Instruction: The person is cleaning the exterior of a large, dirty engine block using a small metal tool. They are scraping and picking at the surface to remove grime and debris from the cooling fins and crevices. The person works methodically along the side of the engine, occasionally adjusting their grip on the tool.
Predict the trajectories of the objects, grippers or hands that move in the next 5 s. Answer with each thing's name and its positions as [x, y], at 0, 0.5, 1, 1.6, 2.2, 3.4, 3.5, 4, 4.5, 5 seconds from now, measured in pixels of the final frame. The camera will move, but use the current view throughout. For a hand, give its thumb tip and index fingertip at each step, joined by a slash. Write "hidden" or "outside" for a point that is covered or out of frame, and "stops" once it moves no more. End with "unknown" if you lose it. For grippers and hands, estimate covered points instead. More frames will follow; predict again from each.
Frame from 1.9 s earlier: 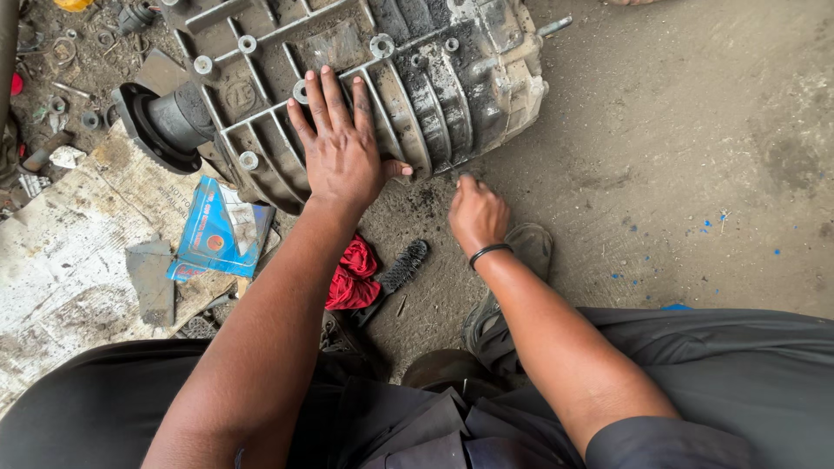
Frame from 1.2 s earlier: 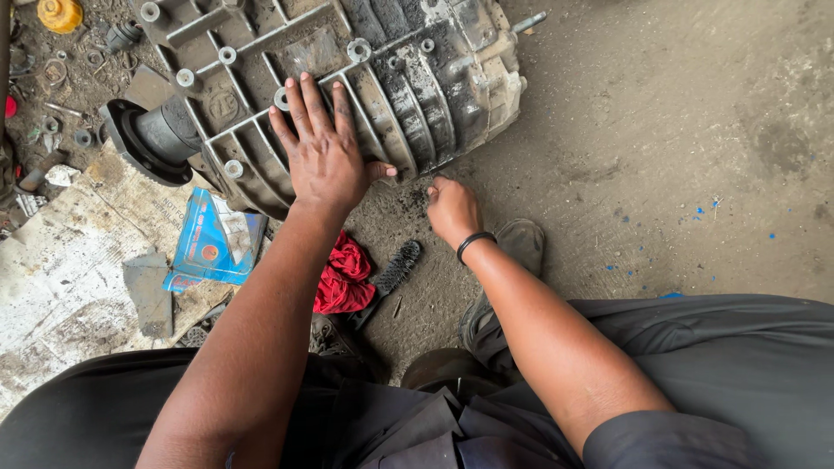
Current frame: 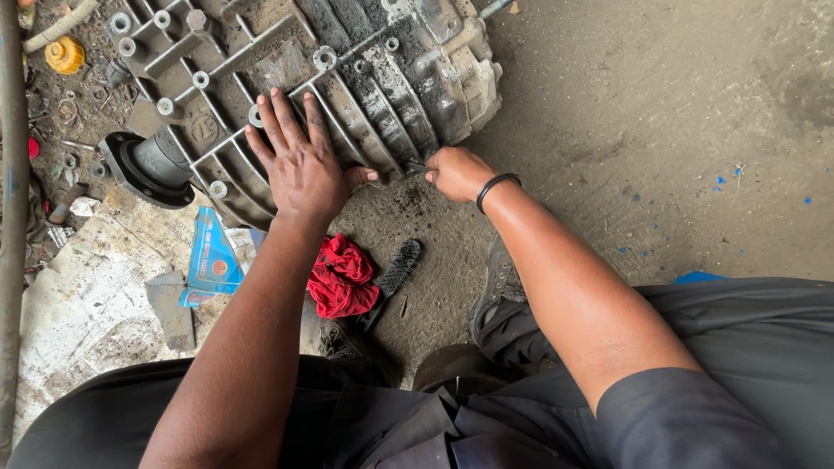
small flat metal scraper blade: [417, 167] [424, 170] [423, 171] [423, 172] [417, 166] [426, 164] [423, 166] [423, 194] [418, 195] [415, 189]
right hand: [428, 174]/[430, 173] [430, 175]/[442, 185] [425, 175]/[432, 184] [426, 187]/[429, 186] [420, 169]/[427, 188] [430, 169]/[436, 170] [429, 173]/[438, 174] [414, 173]/[413, 179] [407, 170]/[408, 178] [414, 182]/[413, 190]

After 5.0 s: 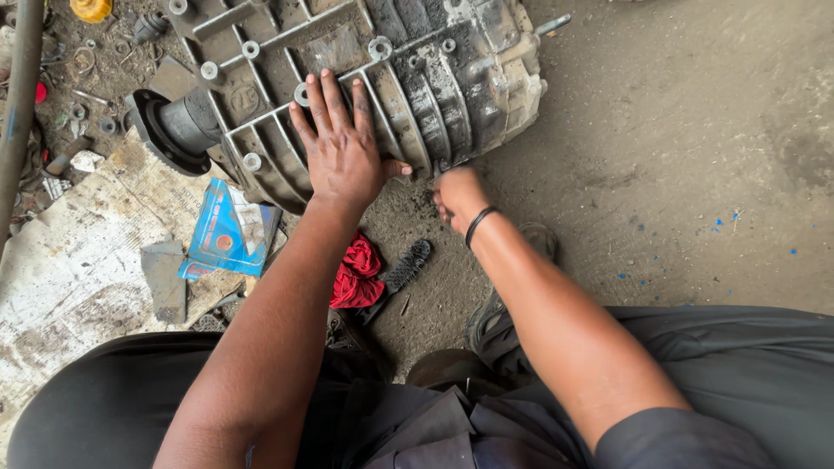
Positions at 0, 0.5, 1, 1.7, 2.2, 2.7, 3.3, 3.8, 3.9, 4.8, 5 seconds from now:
small flat metal scraper blade: [438, 190] [451, 186] [456, 195] [472, 199] [466, 184] [467, 192] [465, 181] [467, 186] [465, 184] [454, 195] [459, 190]
right hand: [438, 183]/[437, 191] [446, 175]/[444, 181] [447, 165]/[444, 173] [454, 178]/[454, 191] [453, 160]/[451, 168] [450, 171]/[450, 183] [444, 163]/[445, 172] [446, 166]/[445, 176] [445, 162]/[444, 174] [444, 177]/[442, 187] [443, 163]/[442, 176]

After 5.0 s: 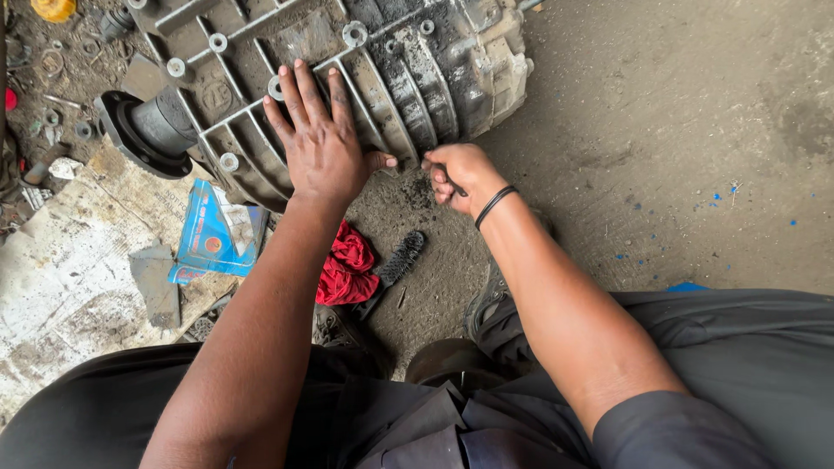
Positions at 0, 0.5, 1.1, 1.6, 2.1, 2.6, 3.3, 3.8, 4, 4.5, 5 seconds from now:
small flat metal scraper blade: [448, 180] [436, 182] [441, 164] [437, 165] [444, 209] [443, 191] [441, 189] [424, 164] [428, 162] [436, 155] [431, 154]
right hand: [430, 153]/[429, 166] [429, 169]/[427, 177] [434, 177]/[440, 178] [439, 164]/[442, 174] [437, 203]/[430, 212] [438, 188]/[434, 194] [432, 163]/[428, 175] [426, 170]/[423, 178] [431, 164]/[432, 169] [442, 161]/[448, 171] [435, 164]/[437, 177]

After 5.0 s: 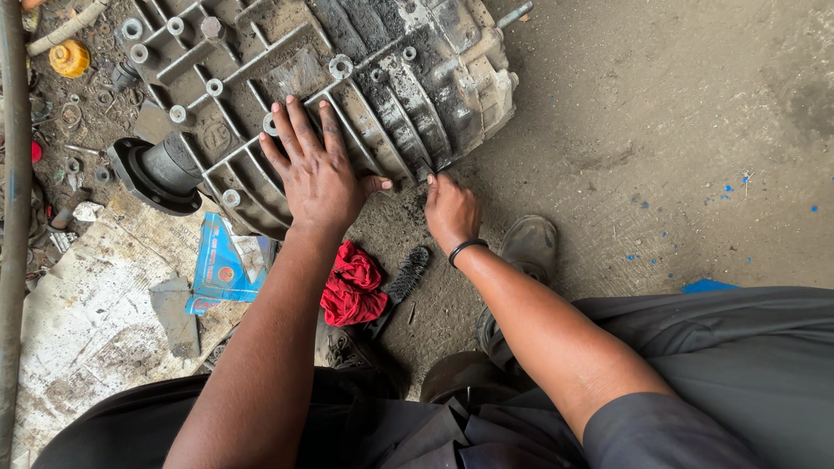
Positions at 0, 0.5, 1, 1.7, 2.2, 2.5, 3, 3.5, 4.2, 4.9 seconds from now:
right hand: [432, 180]/[435, 192] [419, 182]/[426, 196] [422, 177]/[428, 194] [424, 183]/[429, 198] [424, 177]/[430, 200] [421, 178]/[427, 200] [420, 176]/[426, 195] [422, 185]/[421, 207] [419, 177]/[424, 201] [420, 183]/[417, 203]

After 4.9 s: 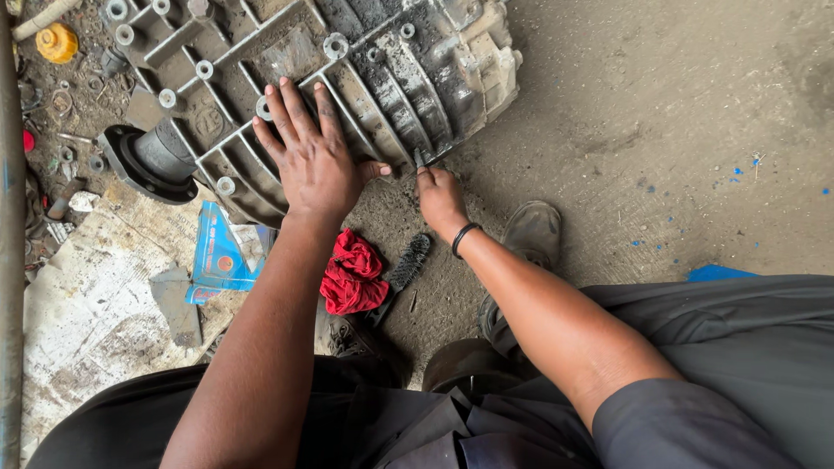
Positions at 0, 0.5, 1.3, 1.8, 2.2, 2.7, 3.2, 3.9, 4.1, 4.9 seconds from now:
right hand: [420, 168]/[418, 190] [423, 163]/[425, 177] [422, 170]/[422, 185] [423, 165]/[424, 181] [426, 164]/[427, 182] [430, 159]/[443, 169] [449, 161]/[448, 165] [436, 157]/[445, 167] [447, 156]/[453, 167] [444, 157]/[452, 165]

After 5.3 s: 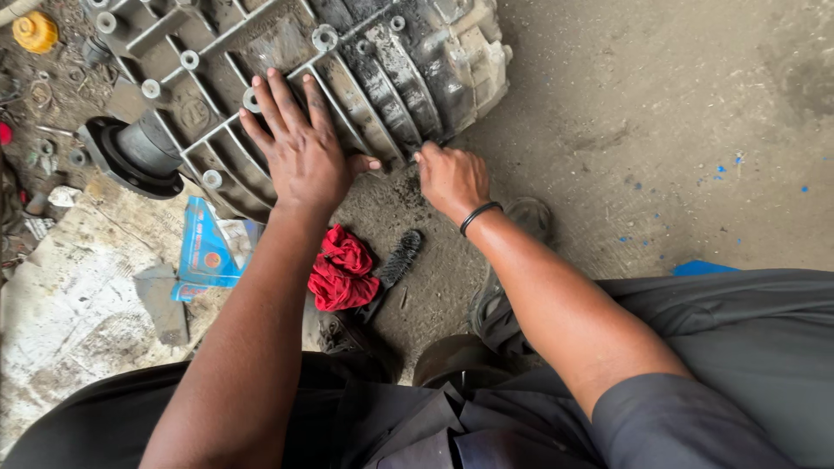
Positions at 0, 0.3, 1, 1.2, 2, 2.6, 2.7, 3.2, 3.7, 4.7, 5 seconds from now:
small flat metal scraper blade: [412, 158] [420, 153] [421, 157] [422, 155] [426, 146] [441, 132] [446, 128] [450, 125] [453, 122] [465, 152] [457, 149]
left hand: [381, 167]/[299, 76] [381, 166]/[298, 75] [383, 164]/[303, 73] [383, 168]/[306, 77] [394, 146]/[315, 56] [401, 138]/[324, 46] [401, 137]/[327, 47] [402, 136]/[341, 45] [400, 128]/[357, 47] [407, 140]/[348, 57] [409, 136]/[346, 44]
right hand: [421, 155]/[429, 163] [433, 155]/[439, 161] [429, 155]/[437, 166] [420, 164]/[426, 170] [441, 140]/[449, 158] [460, 140]/[459, 140] [466, 139]/[463, 138] [474, 134]/[474, 132] [477, 126]/[476, 128] [470, 155]/[475, 159] [466, 164]/[474, 165]

